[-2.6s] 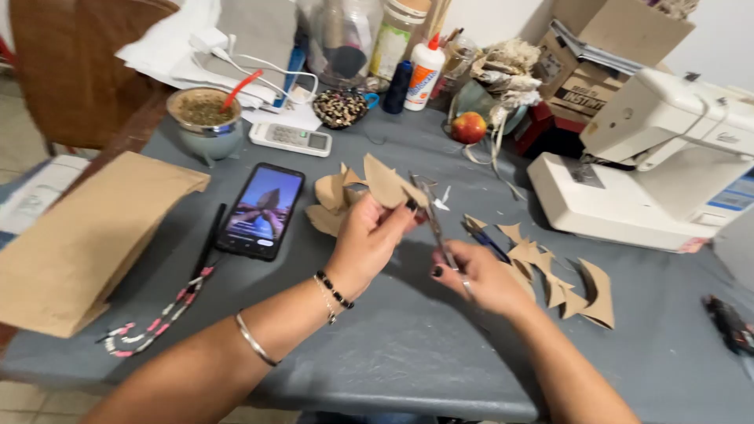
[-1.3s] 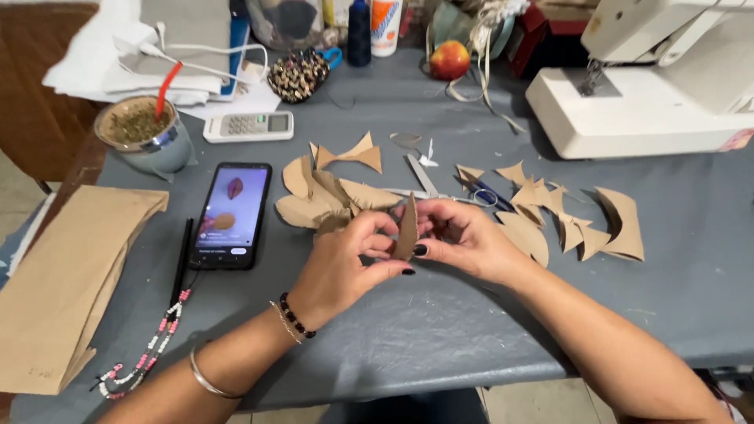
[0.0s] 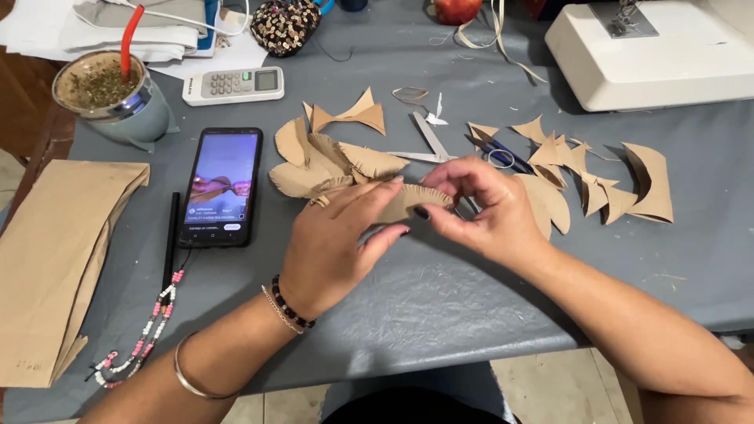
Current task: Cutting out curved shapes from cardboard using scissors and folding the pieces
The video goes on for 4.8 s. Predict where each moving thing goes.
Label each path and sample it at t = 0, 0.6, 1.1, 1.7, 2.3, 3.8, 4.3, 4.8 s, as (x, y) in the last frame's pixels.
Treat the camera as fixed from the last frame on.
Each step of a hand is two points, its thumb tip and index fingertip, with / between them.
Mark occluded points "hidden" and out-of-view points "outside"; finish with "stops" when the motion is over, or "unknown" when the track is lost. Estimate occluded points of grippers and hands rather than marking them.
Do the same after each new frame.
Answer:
fringed cardboard leaf: (412, 203) (409, 216) (418, 227) (416, 240) (418, 243) (413, 243) (419, 248) (409, 215)
left hand: (403, 220)/(403, 184) (405, 226)/(401, 193) (404, 225)/(408, 203) (403, 227)/(419, 218) (408, 237)/(418, 220) (415, 243)/(420, 218) (414, 248)/(422, 235) (392, 215)/(395, 181)
right hand: (419, 213)/(429, 179) (411, 232)/(427, 199) (421, 239)/(425, 210) (422, 233)/(426, 210) (426, 237)/(435, 223) (423, 233)/(428, 216) (421, 237)/(430, 221) (419, 230)/(435, 221)

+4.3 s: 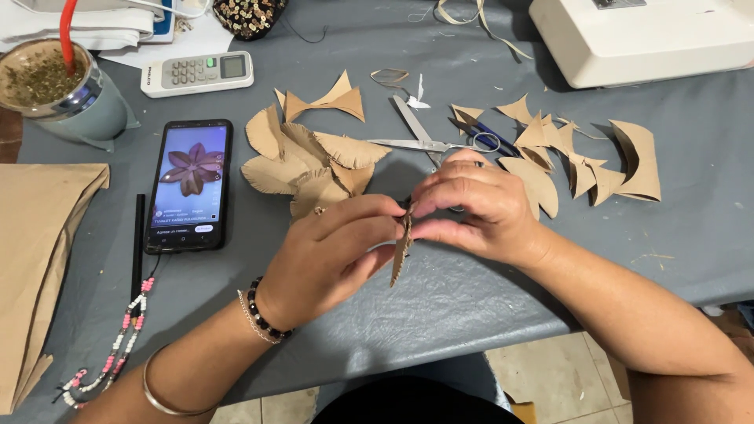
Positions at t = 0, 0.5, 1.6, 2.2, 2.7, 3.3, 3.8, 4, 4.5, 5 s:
fringed cardboard leaf: (402, 244) (390, 209) (398, 205) (394, 202) (382, 202) (383, 199) (390, 215) (392, 217) (403, 222) (407, 215)
left hand: (397, 244)/(404, 230) (372, 210)/(373, 174) (386, 230)/(390, 198) (381, 223)/(386, 202) (353, 204)/(355, 200) (364, 201)/(364, 193) (370, 218)/(381, 196) (370, 226)/(382, 200) (353, 231)/(378, 211) (369, 215)/(384, 204)
right hand: (404, 231)/(413, 215) (402, 224)/(418, 213) (398, 228)/(404, 211) (399, 223)/(406, 213) (409, 211)/(416, 203) (411, 209)/(411, 200) (415, 199)/(406, 184) (419, 207)/(410, 187) (432, 217)/(427, 201) (435, 210)/(423, 202)

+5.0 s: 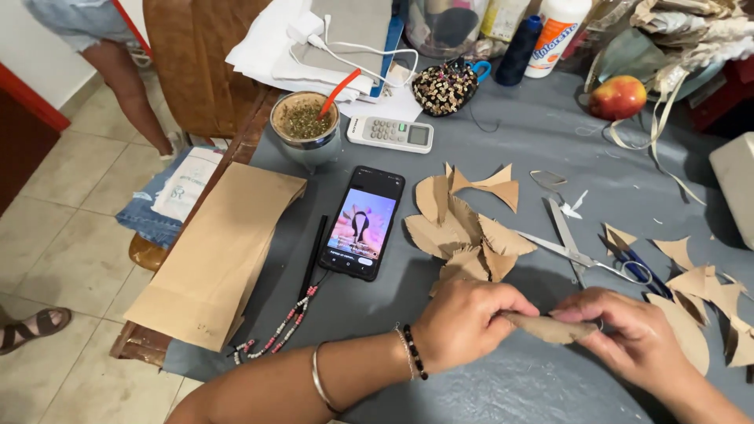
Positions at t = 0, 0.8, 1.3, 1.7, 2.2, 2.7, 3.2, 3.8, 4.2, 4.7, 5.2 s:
fringed cardboard leaf: (549, 329) (540, 320) (544, 323) (540, 313) (539, 321) (557, 410) outside outside outside stops
left hand: (514, 315)/(533, 312) (518, 315)/(531, 298) (522, 313)/(529, 298) (521, 309)/(529, 291) (529, 309)/(534, 301) (519, 400)/(531, 406) outside outside outside outside (500, 414)/outside
right hand: (579, 334)/(563, 319) (564, 313)/(565, 305) (567, 316)/(566, 312) (564, 302)/(563, 306) (561, 319)/(563, 318) (576, 413)/(566, 394) outside outside outside outside outside

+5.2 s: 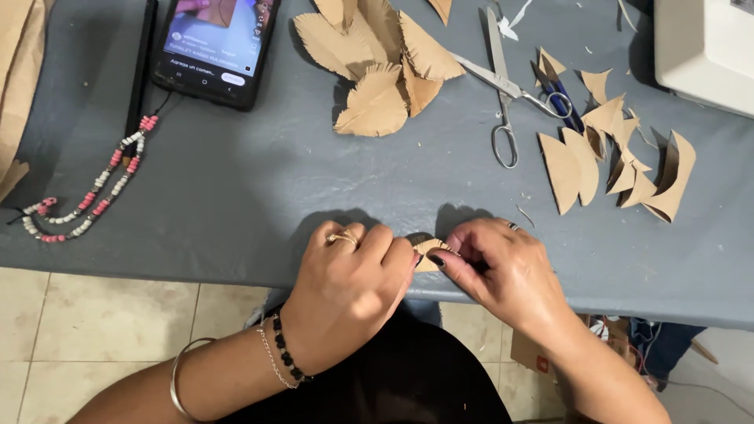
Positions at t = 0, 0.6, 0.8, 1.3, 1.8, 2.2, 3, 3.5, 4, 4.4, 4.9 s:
fringed cardboard leaf: (426, 256) (428, 257) (440, 258) (432, 251) (430, 252) (421, 257) (420, 256) (418, 216) (426, 248) (432, 272) (429, 266)
left hand: (409, 244)/(388, 277) (414, 251)/(414, 239) (409, 281)/(433, 244) (427, 298)/(448, 265) (415, 319)/(440, 281) (377, 316)/(402, 275) (360, 306)/(372, 277) (379, 297)/(384, 276) (421, 304)/(459, 256) (427, 257)/(426, 263) (430, 251)/(430, 251)
right hand: (438, 260)/(457, 251) (434, 262)/(464, 241) (474, 261)/(484, 248) (460, 293)/(464, 269) (446, 318)/(452, 282) (418, 336)/(427, 281) (402, 320)/(413, 271) (411, 291)/(413, 259) (450, 264)/(465, 243) (470, 275)/(470, 262) (465, 275)/(453, 264)

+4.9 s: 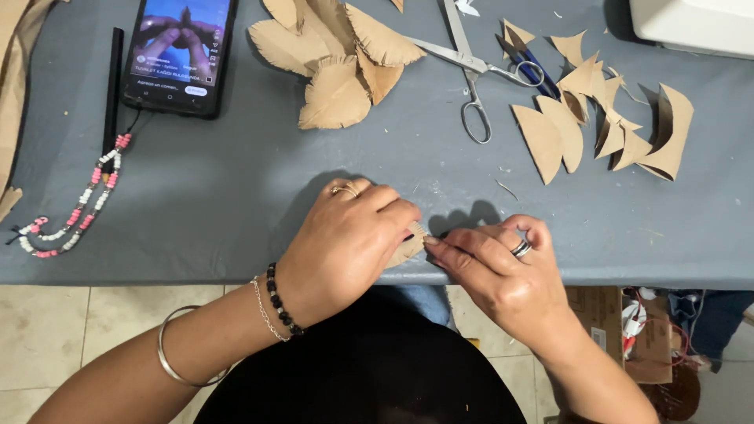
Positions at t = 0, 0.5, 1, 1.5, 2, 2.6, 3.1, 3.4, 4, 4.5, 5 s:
fringed cardboard leaf: (408, 246) (409, 246) (411, 243) (422, 239) (418, 243) (384, 243) (383, 243) (385, 244) (382, 236) (382, 241) (370, 257)
left hand: (405, 231)/(407, 231) (410, 229)/(414, 229) (394, 226)/(408, 232) (395, 237)/(408, 245) (405, 248)/(418, 242) (382, 291)/(406, 256) (384, 302)/(405, 260) (391, 294)/(407, 257) (396, 280)/(419, 245) (396, 290)/(420, 248) (346, 306)/(368, 271)
right hand: (446, 252)/(431, 241) (450, 246)/(431, 244) (457, 249)/(433, 243) (438, 244)/(434, 227) (433, 244)/(435, 240) (461, 254)/(448, 239) (407, 300)/(427, 253) (445, 260)/(435, 237) (438, 258)/(435, 245) (434, 268)/(435, 246) (394, 342)/(392, 264)

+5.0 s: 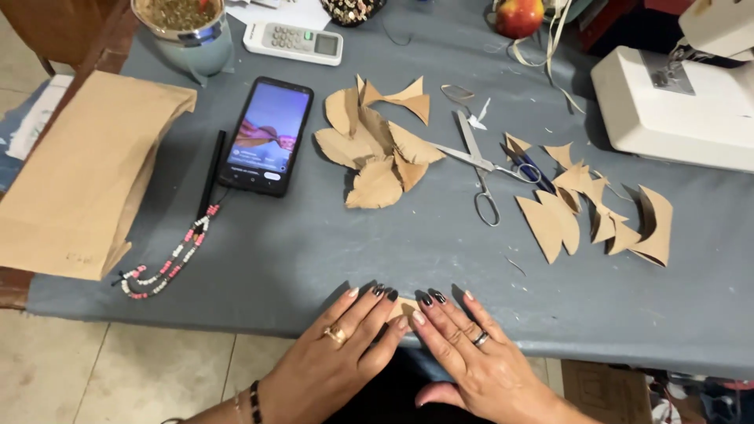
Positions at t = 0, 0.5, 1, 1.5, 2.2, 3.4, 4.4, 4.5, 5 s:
fringed cardboard leaf: (402, 310) (399, 307) (408, 309) (424, 345) (418, 293) (354, 144) stops
mate cup with red straw: (185, 29) (185, 29) (185, 29) (185, 29) (185, 29) (185, 29) (228, 8) (277, 57) (430, 417)
left hand: (380, 351)/(400, 321) (381, 346)/(398, 322) (370, 346)/(397, 322) (412, 373)/(419, 324) (381, 302)/(406, 273) (327, 115)/(355, 100) (277, 55)/outside (313, 116)/outside outside/(469, 326)
right hand: (417, 397)/(419, 318) (425, 349)/(418, 314) (442, 345)/(448, 319) (421, 352)/(430, 318) (454, 311)/(465, 245) (463, 205)/(467, 185) stops

